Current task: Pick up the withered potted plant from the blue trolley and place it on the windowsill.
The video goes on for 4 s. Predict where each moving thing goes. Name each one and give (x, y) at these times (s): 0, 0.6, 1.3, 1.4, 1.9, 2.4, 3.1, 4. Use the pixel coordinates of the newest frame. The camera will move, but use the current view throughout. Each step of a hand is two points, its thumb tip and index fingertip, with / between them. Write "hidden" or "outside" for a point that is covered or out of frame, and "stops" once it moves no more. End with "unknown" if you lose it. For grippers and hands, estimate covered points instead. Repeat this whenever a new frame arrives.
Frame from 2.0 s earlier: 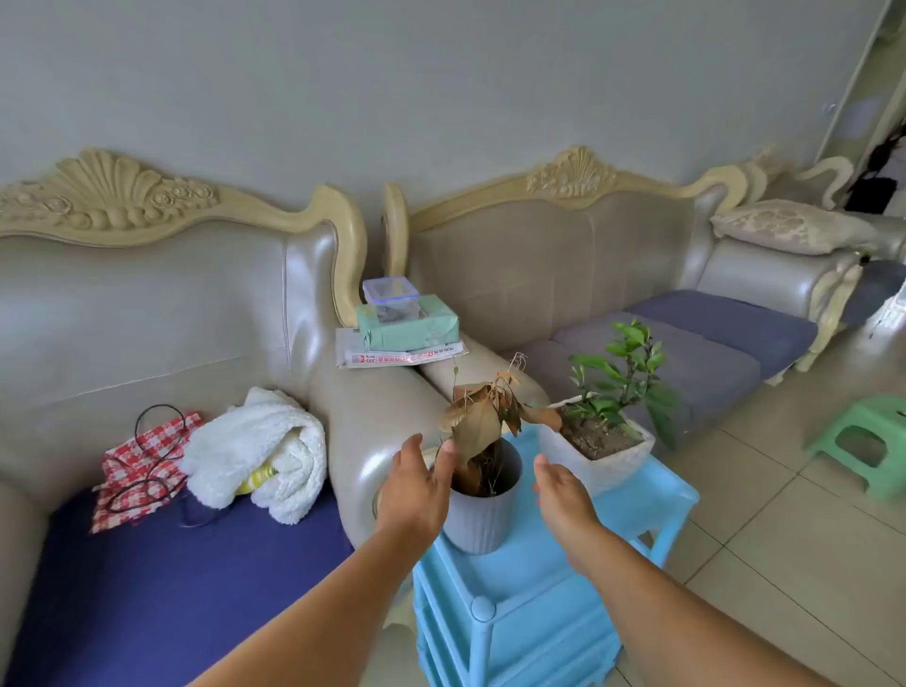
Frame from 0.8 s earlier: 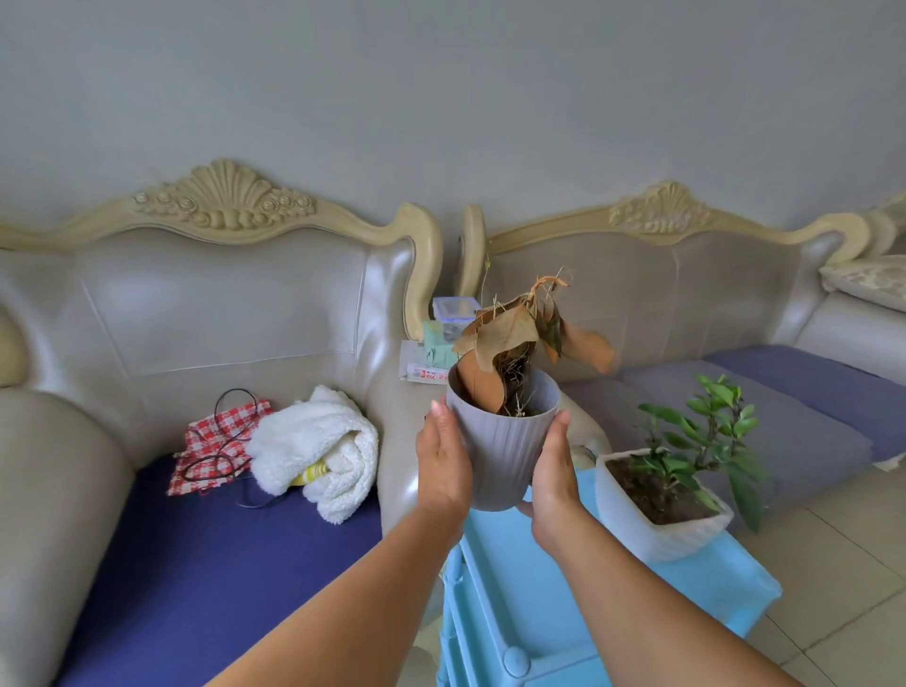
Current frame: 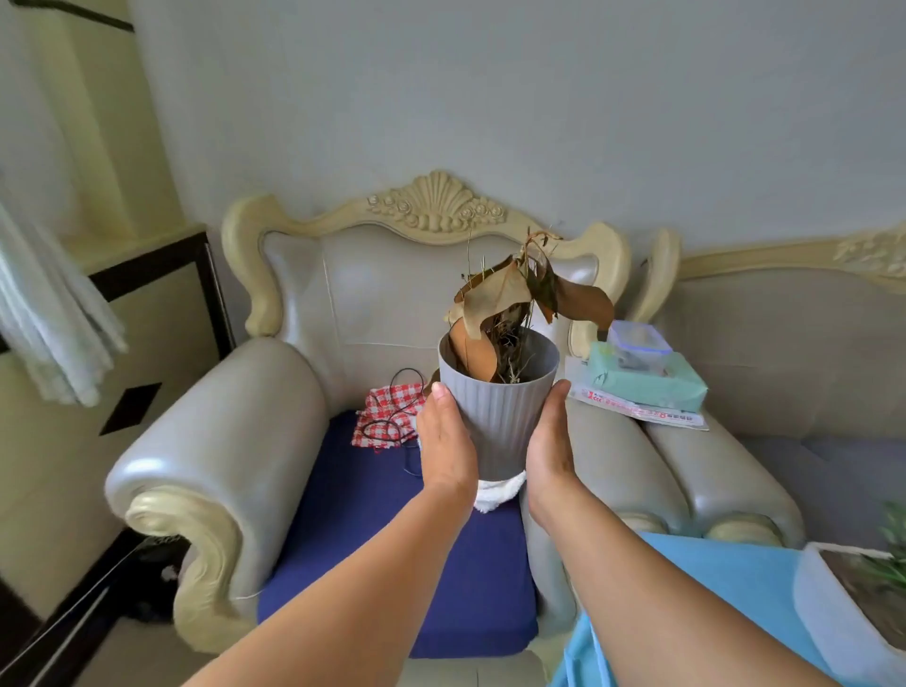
withered plant in gray ribbed pot: (497, 390) (265, 317) outside outside outside hidden hidden hidden
left hand: (437, 382)/(451, 382) (179, 329)/(215, 323) outside outside outside unknown
right hand: (560, 379)/(534, 384) (317, 296)/(308, 323) (1, 263)/(6, 296) outside outside outside outside outside

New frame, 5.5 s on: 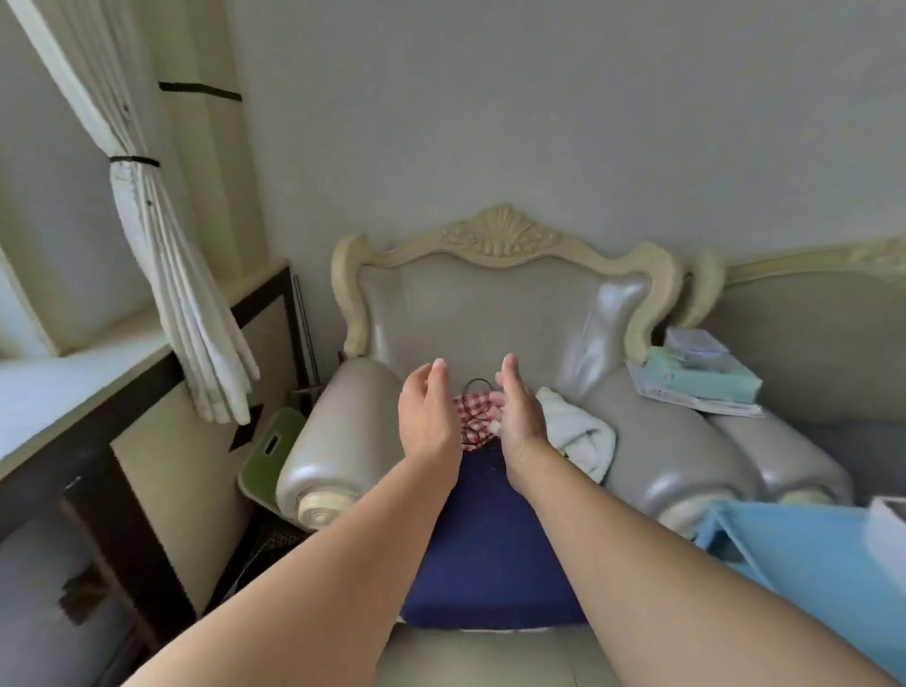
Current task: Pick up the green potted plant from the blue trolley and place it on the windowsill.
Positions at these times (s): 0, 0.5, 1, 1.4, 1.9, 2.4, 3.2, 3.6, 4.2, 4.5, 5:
green plant in white square pot: (890, 538) (890, 538) (890, 538) (890, 538) (890, 538) (890, 538) outside outside outside outside outside
left hand: (436, 363)/(436, 359) (699, 371)/(677, 370) (824, 396)/(804, 393) outside/(891, 443) outside outside (890, 533)/(889, 538) (893, 532)/(902, 541) outside outside outside
right hand: (507, 355)/(486, 372) (761, 374)/(716, 387) (899, 409)/(838, 431) outside outside outside outside outside outside outside outside

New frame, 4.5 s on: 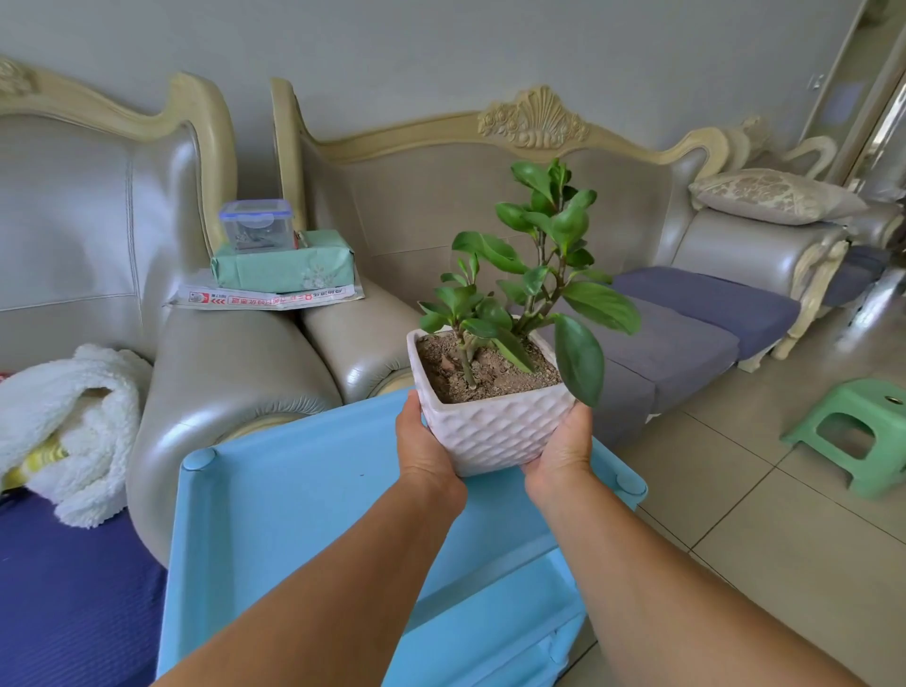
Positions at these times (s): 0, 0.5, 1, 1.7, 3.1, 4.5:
green plant in white square pot: (495, 381) (489, 366) (479, 291) (267, 1) hidden hidden
left hand: (427, 380)/(462, 384) (418, 371)/(452, 377) (389, 287)/(437, 308) outside/(197, 14) unknown
right hand: (571, 375)/(527, 378) (567, 362)/(518, 366) (565, 286)/(500, 303) outside/(347, 40) unknown

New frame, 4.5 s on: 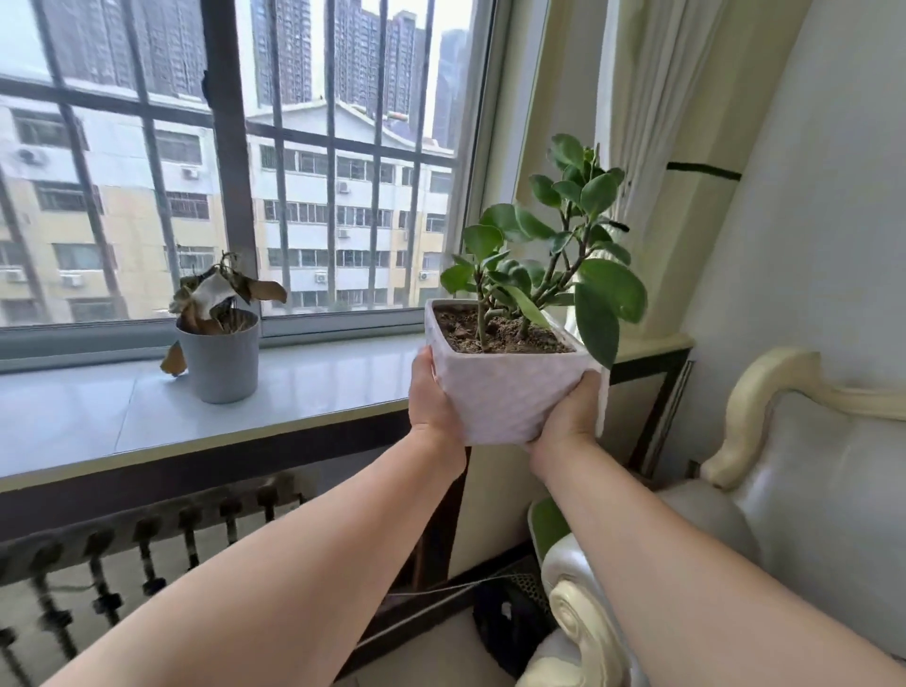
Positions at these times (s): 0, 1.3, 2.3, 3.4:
green plant in white square pot: (510, 348) (383, 306) (379, 329) (381, 331)
left hand: (431, 343)/(472, 351) (340, 303)/(359, 313) (339, 328)/(351, 335) (332, 325)/(336, 336)
right hand: (574, 363)/(536, 365) (422, 300)/(396, 303) (408, 326)/(395, 327) (417, 330)/(402, 334)

